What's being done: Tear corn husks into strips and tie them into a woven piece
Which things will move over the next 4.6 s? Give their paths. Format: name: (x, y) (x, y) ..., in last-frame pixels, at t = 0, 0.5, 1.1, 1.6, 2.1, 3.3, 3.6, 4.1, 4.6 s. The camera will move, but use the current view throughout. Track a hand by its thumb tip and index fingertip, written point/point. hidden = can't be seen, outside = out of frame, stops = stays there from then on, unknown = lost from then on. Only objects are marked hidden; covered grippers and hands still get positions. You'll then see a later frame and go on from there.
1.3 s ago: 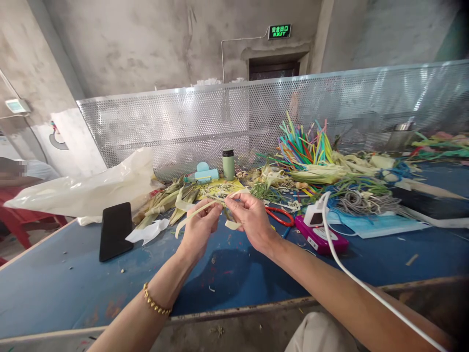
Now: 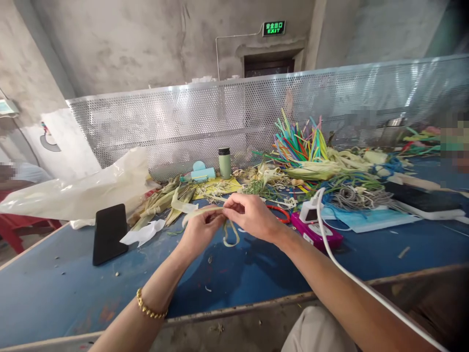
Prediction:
left hand: (227, 215)/(228, 221) (224, 215)/(222, 223) (222, 215)/(220, 224) (220, 217)/(217, 224) (220, 218)/(214, 225) (229, 216)/(227, 225) (230, 215)/(229, 224) (221, 211)/(219, 220) (224, 215)/(218, 222)
right hand: (225, 209)/(226, 213) (227, 205)/(231, 212) (226, 217)/(225, 219) (227, 219)/(225, 220) (227, 218)/(225, 219) (220, 208)/(223, 205) (222, 208)/(222, 207) (221, 216)/(225, 220) (222, 216)/(225, 225)

